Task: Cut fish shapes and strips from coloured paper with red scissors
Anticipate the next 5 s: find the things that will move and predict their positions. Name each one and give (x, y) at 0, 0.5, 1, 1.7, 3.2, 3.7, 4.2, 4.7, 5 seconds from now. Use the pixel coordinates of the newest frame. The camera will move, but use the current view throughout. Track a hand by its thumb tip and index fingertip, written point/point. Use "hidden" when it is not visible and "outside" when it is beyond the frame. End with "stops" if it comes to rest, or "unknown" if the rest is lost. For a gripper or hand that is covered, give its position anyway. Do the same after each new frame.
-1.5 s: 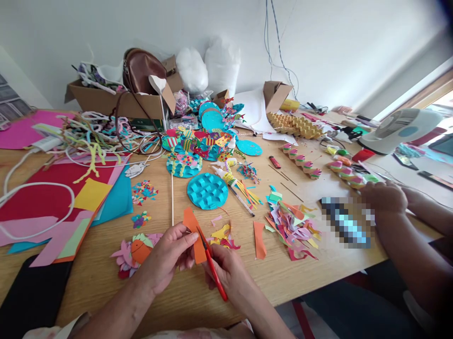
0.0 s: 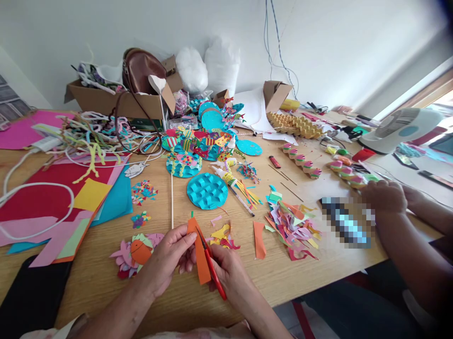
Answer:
red scissors: (211, 264) (211, 265) (212, 265) (213, 264) (218, 247) (220, 222) (247, 212) (236, 242) (263, 205)
orange paper piece: (199, 250) (201, 255) (202, 260) (203, 262) (180, 235) (193, 236) (191, 240) (193, 247) (188, 242)
thin orange paper strip: hidden hidden hidden hidden (217, 265) (207, 236) (216, 229) (214, 238) (239, 205)
left hand: (199, 234)/(198, 245) (201, 237)/(200, 249) (203, 241)/(202, 254) (204, 243)/(202, 256) (196, 234)/(200, 236) (209, 245)/(206, 248) (202, 242)/(200, 247) (204, 245)/(203, 256) (201, 241)/(199, 248)
right hand: (198, 252)/(202, 271) (199, 251)/(205, 273) (199, 252)/(207, 273) (202, 251)/(210, 269) (218, 231)/(206, 252) (209, 218)/(212, 220) (236, 214)/(238, 208) (231, 238)/(232, 243) (250, 209)/(256, 212)

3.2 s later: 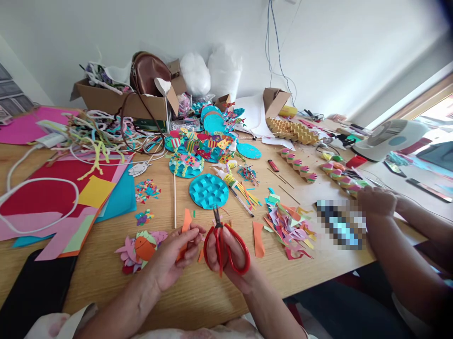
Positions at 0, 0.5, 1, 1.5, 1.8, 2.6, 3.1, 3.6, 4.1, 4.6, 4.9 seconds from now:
red scissors: (222, 243) (224, 220) (249, 211) (238, 240) (263, 206) (263, 186) (208, 246) (215, 238) (218, 239) stops
orange paper piece: (185, 232) (197, 233) (194, 238) (197, 243) (191, 239) (182, 237) (186, 230) (199, 235) (197, 230) (193, 226) (192, 221)
thin orange paper strip: (221, 260) (211, 232) (218, 227) (217, 236) (240, 205) (251, 189) hidden hidden hidden hidden hidden
left hand: (201, 230)/(203, 233) (212, 241)/(209, 245) (206, 239)/(203, 244) (207, 242)/(206, 253) (204, 239)/(202, 245) (189, 223)/(200, 224) (186, 215)/(195, 203) (196, 229)/(198, 213) (197, 227)/(191, 207) (202, 233)/(199, 242) (203, 234)/(203, 240)
right hand: (222, 228)/(210, 247) (214, 216)/(216, 217) (239, 213)/(241, 207) (233, 235)/(234, 240) (251, 209)/(256, 212) (257, 192)/(258, 195) (188, 252)/(200, 243) (201, 242)/(205, 241) (199, 245)/(210, 241) (201, 242)/(210, 239) (202, 238)/(211, 237)

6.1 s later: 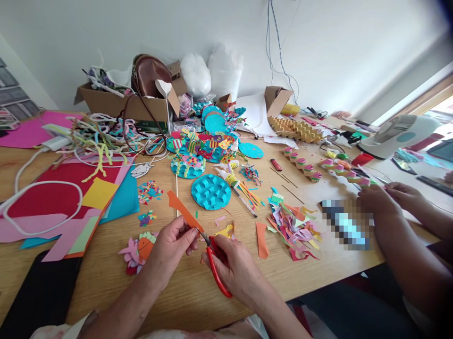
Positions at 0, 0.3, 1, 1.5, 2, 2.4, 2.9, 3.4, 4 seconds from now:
orange paper piece: (185, 212) (185, 212) (187, 214) (189, 217) (189, 219) (192, 223) (192, 224) stops
left hand: (200, 229)/(199, 233) (200, 231)/(200, 234) (197, 227)/(196, 235) (201, 232)/(199, 240) (196, 226)/(193, 239) (199, 230)/(198, 243) (198, 227)/(195, 241) (200, 229)/(197, 243) (200, 230)/(193, 241)
right hand: (208, 254)/(217, 261) (208, 254)/(217, 263) (208, 254)/(217, 266) (208, 253)/(214, 265) (205, 255)/(213, 267) (205, 252)/(209, 266) (203, 254)/(206, 267) (198, 255)/(203, 268) (197, 254)/(202, 265)

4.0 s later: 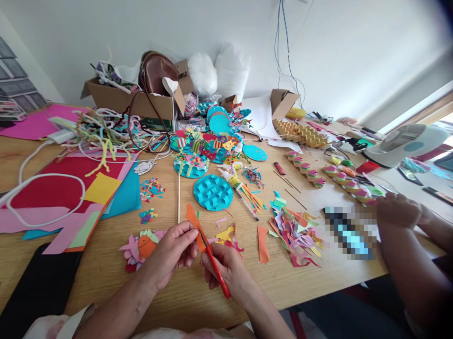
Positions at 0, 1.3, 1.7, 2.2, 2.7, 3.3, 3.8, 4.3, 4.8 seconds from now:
orange paper piece: (195, 227) (198, 235) (198, 235) (199, 239) (199, 244) (201, 244) (203, 250) (202, 251) (205, 255)
left hand: (202, 230)/(194, 242) (203, 237)/(193, 250) (203, 239)/(193, 252) (198, 228)/(193, 238) (199, 231)/(194, 242) (199, 231)/(194, 242) (199, 234)/(193, 247) (201, 235)/(195, 247) (203, 238)/(197, 251)

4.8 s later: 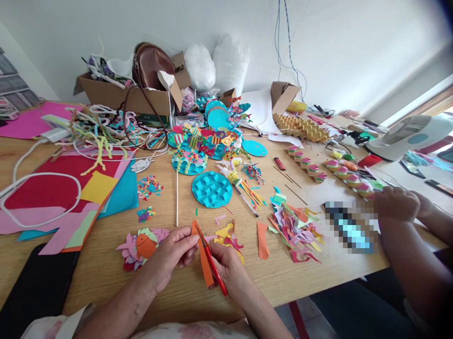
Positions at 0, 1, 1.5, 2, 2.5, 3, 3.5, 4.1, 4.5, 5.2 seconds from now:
red scissors: (212, 261) (215, 256) (216, 261) (219, 263) (233, 249) (261, 218) (254, 183) (220, 242) stops
orange paper piece: (203, 253) (205, 257) (189, 240) (180, 229) (184, 229) (180, 233) (184, 236) (183, 233) (193, 228) (187, 222)
thin orange paper strip: hidden hidden hidden (195, 237) (210, 247) (253, 192) (247, 182) hidden hidden hidden
left hand: (201, 235)/(195, 249) (203, 237)/(197, 249) (196, 237)/(198, 228) (196, 227)/(193, 230) (201, 230)/(197, 239) (193, 223)/(196, 226) (190, 222)/(200, 231) (178, 213)/(195, 209) (179, 216)/(198, 214) (194, 226)/(191, 231)
right hand: (198, 250)/(204, 269) (200, 246)/(209, 264) (209, 255)/(206, 276) (213, 263)/(212, 280) (224, 249)/(230, 251) (248, 218)/(252, 219) (256, 188)/(253, 189) (200, 246)/(209, 242) (198, 245)/(209, 241) (197, 245)/(205, 240)

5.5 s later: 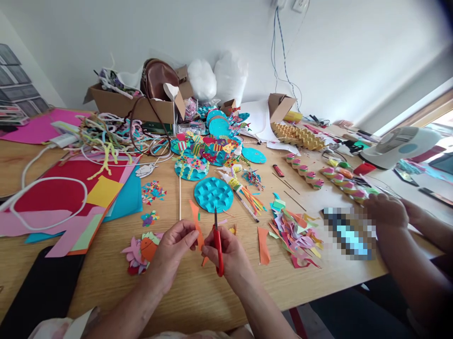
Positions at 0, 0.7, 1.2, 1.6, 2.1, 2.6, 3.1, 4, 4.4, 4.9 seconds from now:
red scissors: (218, 244) (221, 274) (215, 269) stops
orange paper piece: (197, 225) (189, 218) (192, 219) (191, 219) (192, 220) (192, 220) (192, 222) (194, 225) stops
right hand: (199, 248)/(210, 246) (210, 264)/(220, 275) (206, 258)/(215, 269) (205, 258)/(209, 267) (207, 256)/(214, 268) (207, 260)/(215, 270) (207, 258)/(212, 271) (205, 256)/(210, 269) (206, 257)/(215, 271) (205, 257)/(206, 267)

